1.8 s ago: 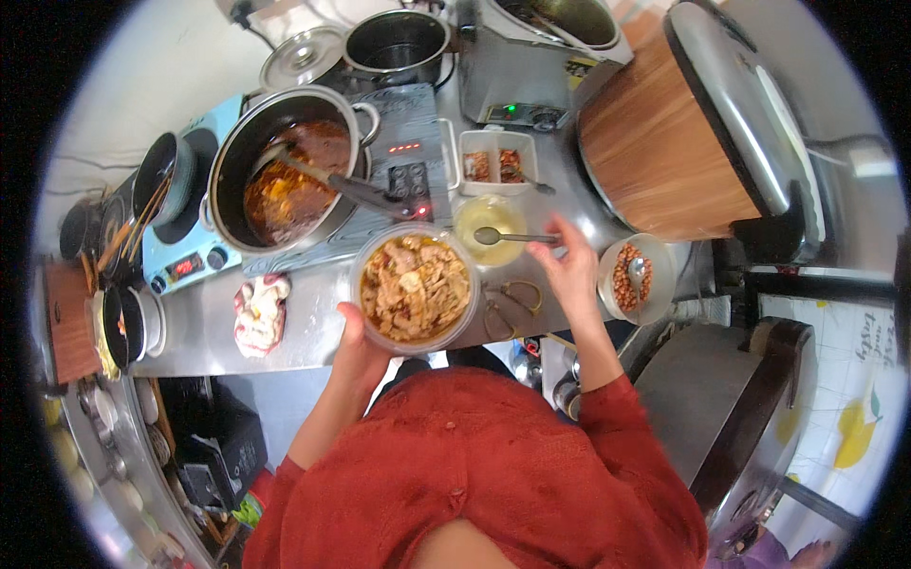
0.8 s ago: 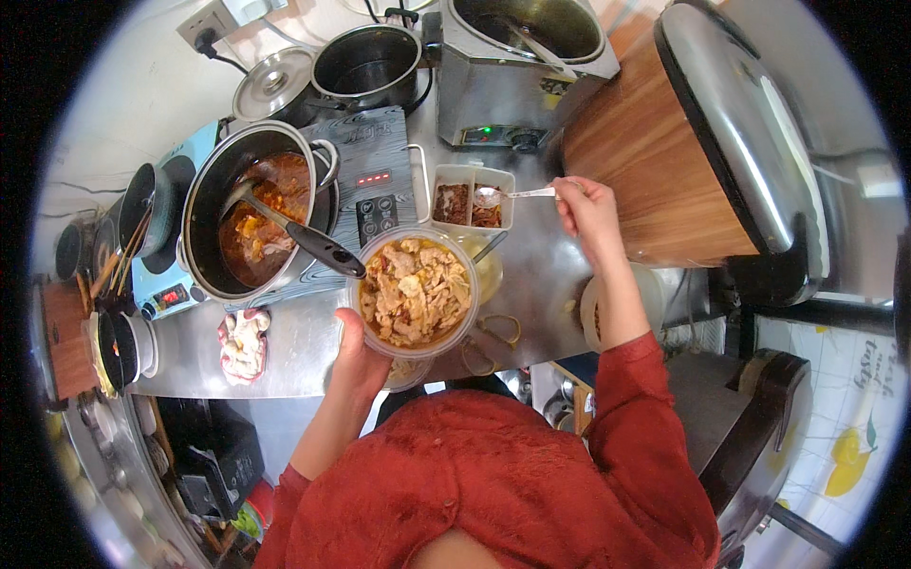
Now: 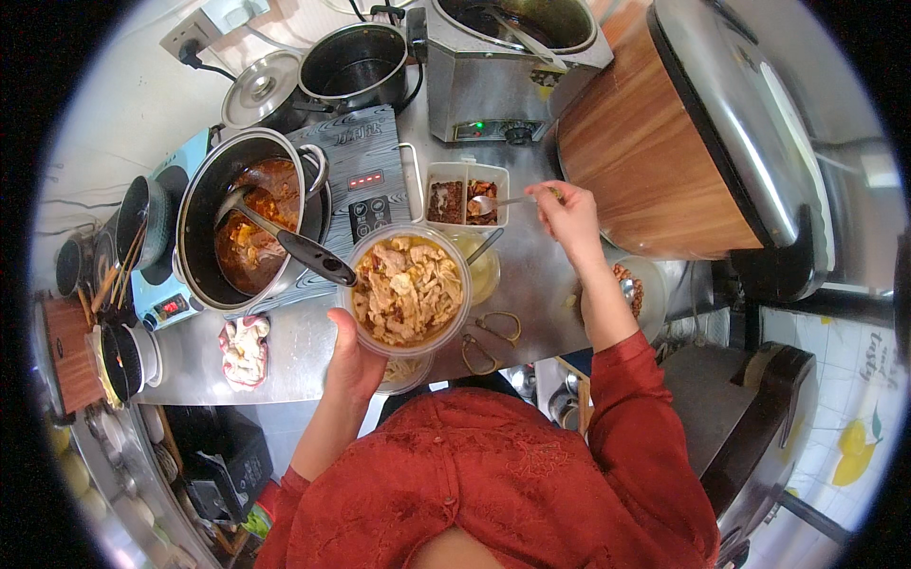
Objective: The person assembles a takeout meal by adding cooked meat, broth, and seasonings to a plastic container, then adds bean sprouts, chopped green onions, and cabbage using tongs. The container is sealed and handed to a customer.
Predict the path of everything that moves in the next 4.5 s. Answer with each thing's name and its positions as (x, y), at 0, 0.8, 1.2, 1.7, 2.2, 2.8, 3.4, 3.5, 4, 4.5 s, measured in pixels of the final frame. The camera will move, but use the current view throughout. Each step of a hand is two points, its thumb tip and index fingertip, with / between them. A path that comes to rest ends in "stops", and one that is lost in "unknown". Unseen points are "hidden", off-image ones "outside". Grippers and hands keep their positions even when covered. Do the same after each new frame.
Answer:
clear plastic container of meat and broth: (407, 290) (413, 280) (384, 299) (390, 297) (416, 285) (342, 362) (263, 363) (262, 363) (262, 357) (259, 356)
silver seasoning spoon: (507, 201) (477, 196) (480, 203) (474, 189) (439, 272) hidden hidden hidden hidden hidden
ladle with black handle: (282, 235) (282, 235) (282, 235) (282, 235) (282, 235) (282, 235) (326, 182) (345, 176) stops
gold-handled kitchen scissors: (481, 336) (481, 336) (481, 336) (481, 336) (481, 336) (481, 336) (481, 336) (481, 336) (481, 336) (507, 354)
left hand: (326, 308)/(380, 282) (331, 297)/(384, 271) (305, 324)/(358, 292) (309, 322)/(362, 292) (333, 304)/(389, 274) (280, 410)/(319, 359) (217, 403)/(253, 355) (215, 400)/(252, 354) (210, 387)/(249, 347) (209, 391)/(243, 348)
right hand: (534, 186)/(524, 192) (534, 220)/(527, 204) (474, 199)/(470, 193) (514, 163)/(502, 172) (511, 269)/(498, 255) (430, 239)/(418, 199) (329, 233)/(316, 202) (371, 264)/(371, 242) (497, 337)/(491, 310) (523, 365)/(506, 329)

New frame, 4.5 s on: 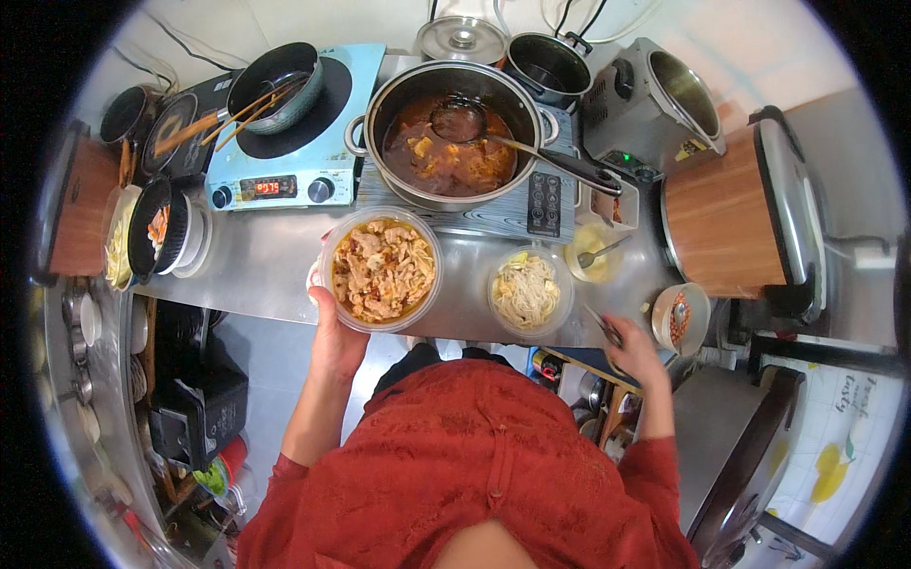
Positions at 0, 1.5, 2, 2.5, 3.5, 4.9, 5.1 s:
clear plastic container of meat and broth: (382, 269) hidden (363, 254) (374, 260) (425, 267) (425, 270) (408, 269)
gold-handled kitchen scissors: (606, 330) (449, 193) (458, 220) (498, 247) (535, 272) (596, 321) (596, 321)
right hand: (610, 345)/(604, 312) (496, 200)/(442, 178) (507, 239)/(464, 210) (544, 280)/(506, 237) (580, 307)/(548, 266) (564, 170)/(561, 151) (555, 176)/(550, 152)

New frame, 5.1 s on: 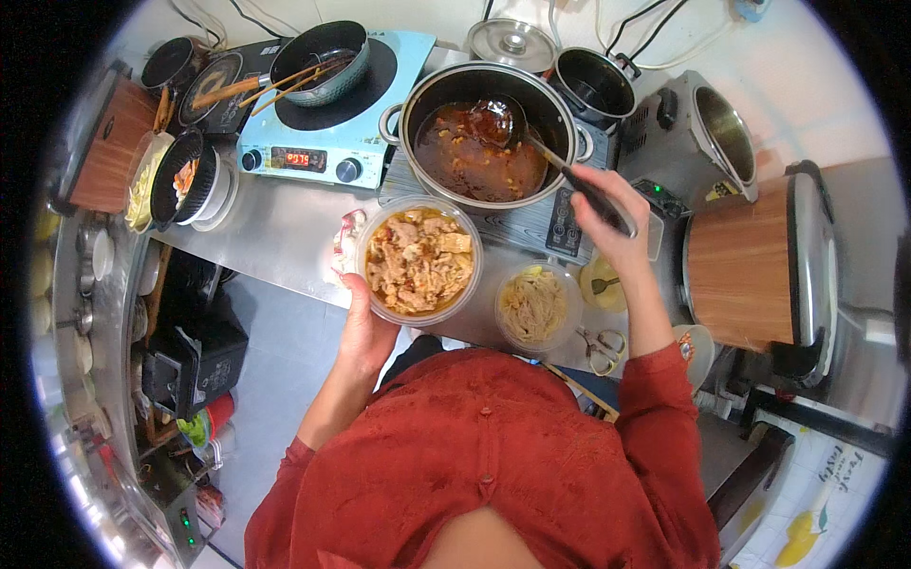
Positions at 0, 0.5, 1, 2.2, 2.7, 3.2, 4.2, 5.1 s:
clear plastic container of meat and broth: (419, 260) (402, 246) (396, 240) (495, 283) (630, 264) (657, 227) (663, 214) (469, 299)
ladle with black handle: (552, 159) (566, 151) (528, 223) (560, 145) stops
long all-steel ladle: hidden hidden hidden (728, 165) (738, 151) (777, 170) (763, 258) hidden
left hand: (340, 274)/(390, 246) (322, 263)/(371, 231) (320, 250)/(369, 226) (416, 263)/(464, 263) (587, 226)/(602, 237) (632, 192)/(639, 204) (643, 175)/(644, 191) (385, 318)/(438, 282)
right hand: (579, 193)/(577, 169) (604, 190)/(603, 166) (625, 281)/(615, 234) (713, 198)/(740, 189) (752, 149)/(748, 148) (817, 206)/(801, 193) (783, 343)/(779, 323) (733, 163)/(750, 145)

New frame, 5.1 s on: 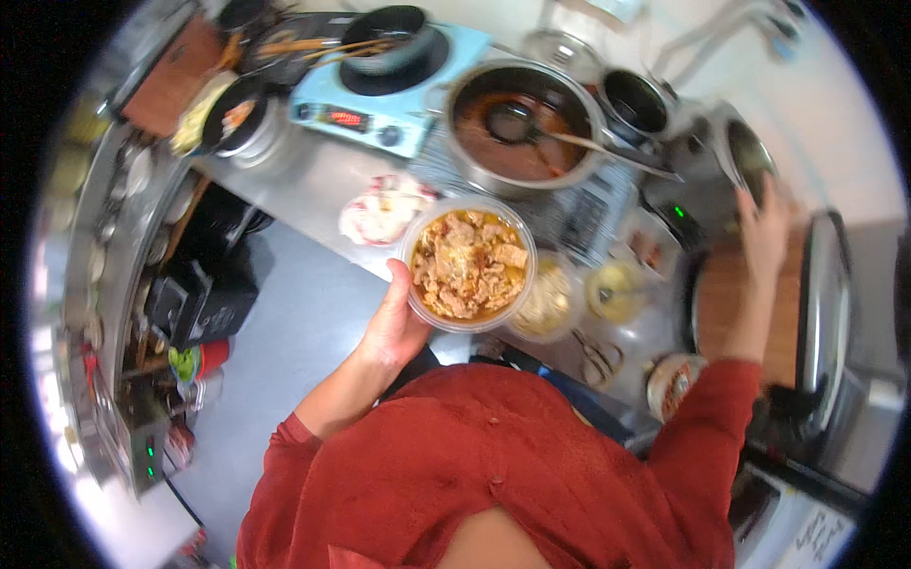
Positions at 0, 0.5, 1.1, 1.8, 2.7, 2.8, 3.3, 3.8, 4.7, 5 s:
clear plastic container of meat and broth: (468, 263) (302, 249) (387, 180) (307, 157) stops
clear round plastic lid: hidden hidden hidden hidden hidden hidden (182, 261) (338, 156) (318, 164) (326, 165)
clear round plastic lid: hidden hidden hidden hidden hidden hidden (191, 262) (348, 157) (325, 167) (454, 275)
left hand: (388, 260)/(445, 249) (254, 244)/(295, 241) (221, 202)/(233, 200) (60, 278)/(58, 278) unknown
right hand: (748, 192)/(768, 178) (341, 239)/(343, 245) (417, 182)/(422, 183) (305, 264)/(318, 266) (200, 248)/(205, 245) (164, 237)/(170, 237) (200, 248)/(208, 240) (360, 163)/(374, 156) (347, 179)/(364, 165) (461, 305)/(475, 303)

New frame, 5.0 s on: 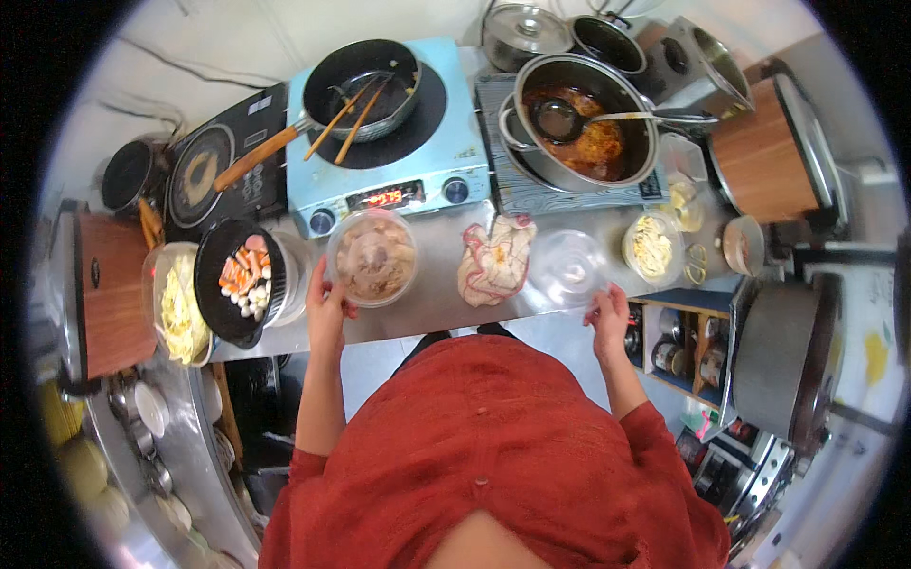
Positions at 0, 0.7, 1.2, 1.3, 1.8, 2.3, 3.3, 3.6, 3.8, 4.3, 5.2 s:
clear plastic container of noodles: (652, 248) (652, 248) (652, 248) (652, 248) (645, 251) (651, 250) (566, 233) (554, 224) (550, 222) (542, 241) (534, 226)
ladle with black handle: (629, 117) (629, 117) (629, 117) (629, 117) (635, 123) (647, 119) (635, 135) (665, 132) (663, 151) (634, 226) (672, 207)
left hand: (343, 282)/(327, 259) (378, 278)/(346, 249) (401, 265)/(389, 236) (477, 271)/(477, 242) (619, 250)/(592, 236) (606, 252)/(608, 249) (498, 267)/(500, 234) (492, 251)/(490, 230) (486, 249)/(483, 228) (471, 276)/(483, 233) (466, 260)/(470, 232)
right hand: (596, 290)/(599, 280) (373, 268)/(359, 229) (473, 247)/(465, 235) (618, 201)/(618, 198) (669, 124)/(657, 119) (670, 143)/(669, 127) (683, 126)/(666, 125) (719, 124)/(699, 122) (728, 137)/(704, 137) (683, 264)/(684, 264) (721, 261)/(728, 248)

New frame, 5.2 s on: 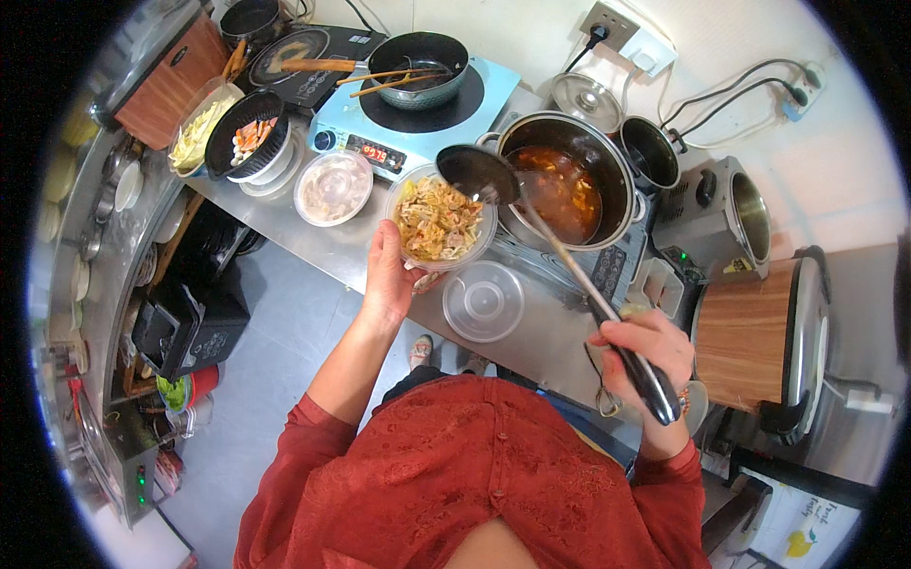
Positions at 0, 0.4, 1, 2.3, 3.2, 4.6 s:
clear plastic container of noodles: (440, 218) (455, 235) (515, 288) (507, 287) (496, 279) (532, 280)
ladle with black handle: (561, 252) (612, 220) (597, 228) stops
gold-handled kitchen scissors: (602, 384) (602, 384) (609, 382) (546, 315) (548, 289) (570, 279)
left hand: (380, 219)/(409, 213) (383, 230)/(424, 231) (415, 260)/(449, 256) (446, 263)/(467, 264) (453, 267)/(462, 259) (462, 267)/(480, 263)
right hand: (598, 349)/(606, 327) (629, 252)/(630, 237) (607, 395)/(612, 369) (565, 342)/(554, 302) (551, 319)/(560, 291) (574, 319)/(578, 278)

